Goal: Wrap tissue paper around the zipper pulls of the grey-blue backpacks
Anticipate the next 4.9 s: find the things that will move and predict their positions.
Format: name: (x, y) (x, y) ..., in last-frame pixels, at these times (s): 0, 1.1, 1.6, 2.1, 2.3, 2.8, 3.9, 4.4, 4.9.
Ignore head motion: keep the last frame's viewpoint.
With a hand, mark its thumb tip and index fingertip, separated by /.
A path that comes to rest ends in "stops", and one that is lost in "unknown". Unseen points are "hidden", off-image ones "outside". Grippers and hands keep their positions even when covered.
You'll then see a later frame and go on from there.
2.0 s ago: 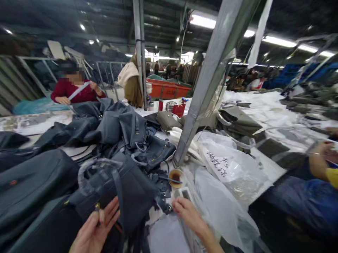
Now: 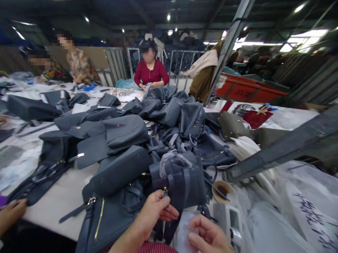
small piece of tissue paper: (186, 228) (165, 210) (165, 210) (165, 215) (166, 217) (167, 217) (166, 204) stops
left hand: (172, 196)/(168, 203) (167, 208)/(162, 215) (165, 213)/(160, 213) (160, 213)/(160, 210) (167, 215)/(165, 216) (169, 212)/(168, 220) (170, 204)/(165, 211) (170, 205)/(165, 209) (168, 206)/(165, 212)
right hand: (189, 235)/(190, 236) (168, 208)/(168, 210) (168, 209)/(168, 208) (167, 207)/(170, 216) (168, 209)/(172, 219) (168, 211)/(171, 221) outside outside (172, 245)/outside

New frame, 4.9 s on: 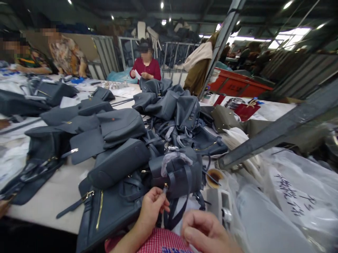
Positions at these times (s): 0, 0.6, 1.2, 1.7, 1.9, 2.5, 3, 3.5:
small piece of tissue paper: (164, 193) (166, 198) (165, 198) (166, 200) (165, 200) (164, 200) (165, 202) (166, 197)
strip of clear tape: (184, 235) (168, 198) (167, 199) (166, 200) (166, 199) (164, 200) (165, 202) (166, 197)
left hand: (169, 193)/(165, 199) (169, 200)/(166, 206) (164, 203)/(165, 199) (164, 201)/(167, 201) (165, 201)/(167, 201) (162, 202)/(159, 201) (166, 203)/(159, 201) (168, 199)/(160, 201)
right hand: (175, 225)/(181, 238) (169, 196)/(173, 206) (167, 195)/(172, 205) (163, 201)/(169, 210) (163, 199)/(164, 203) (168, 203)/(164, 199) (164, 200)/(162, 201) (171, 194)/(163, 195)

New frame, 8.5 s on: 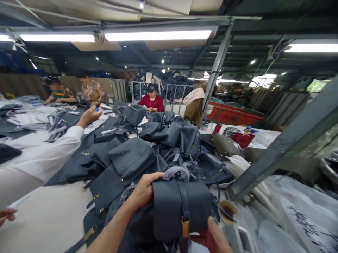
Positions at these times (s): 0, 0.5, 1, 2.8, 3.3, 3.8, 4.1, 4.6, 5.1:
small grey-blue backpack: (180, 209) (166, 209) (173, 193) (186, 207) (182, 216) (181, 222) stops
left hand: (163, 186)/(172, 178) (157, 190)/(164, 184) (173, 171)/(168, 177) (202, 209)/(203, 217) (200, 233)/(207, 239) (200, 247)/(191, 238) outside outside outside
right hand: (209, 214)/(193, 218) (179, 219)/(176, 218) unknown

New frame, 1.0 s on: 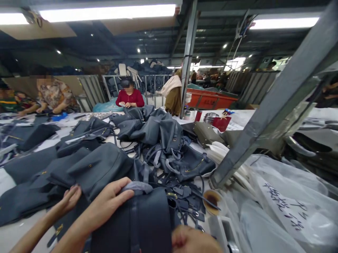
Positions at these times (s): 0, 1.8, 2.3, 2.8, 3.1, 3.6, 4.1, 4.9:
small grey-blue backpack: (135, 223) (152, 241) (150, 250) outside outside outside outside (154, 252)
left hand: (135, 191)/(132, 197) (172, 237)/(171, 252) outside outside outside outside outside outside

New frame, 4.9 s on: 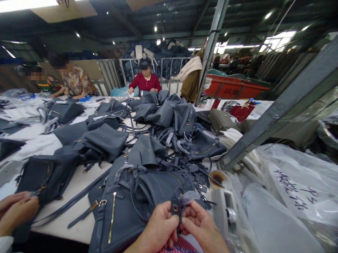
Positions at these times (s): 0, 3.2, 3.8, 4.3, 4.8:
small grey-blue backpack: (166, 193) (190, 157) (174, 160) (175, 160) (178, 166)
left hand: (181, 221)/(185, 214) (155, 114)/(154, 126) (162, 141)/(163, 142) (163, 150)/(166, 145) (167, 156)/(173, 150)

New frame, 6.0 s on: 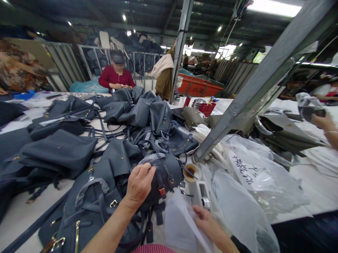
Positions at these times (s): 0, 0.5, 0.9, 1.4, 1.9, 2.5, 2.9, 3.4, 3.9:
small grey-blue backpack: (160, 179) (160, 175) (162, 177) (162, 177) (162, 173) (163, 170) (162, 170) (154, 173) (151, 171)
large white tissue paper sheet: (182, 221) (186, 212) (188, 206) (183, 210) (186, 201) (192, 195) (188, 195) (176, 196) hidden
left hand: (151, 172)/(156, 169) (151, 173)/(155, 174) (172, 203)/(176, 197) (171, 197)/(173, 202) (161, 179)/(164, 178) (174, 177)/(167, 159) (166, 164)/(165, 168) (162, 173)/(157, 178) (159, 176)/(156, 179)
right hand: (192, 219)/(189, 216) (199, 213)/(192, 200) unknown

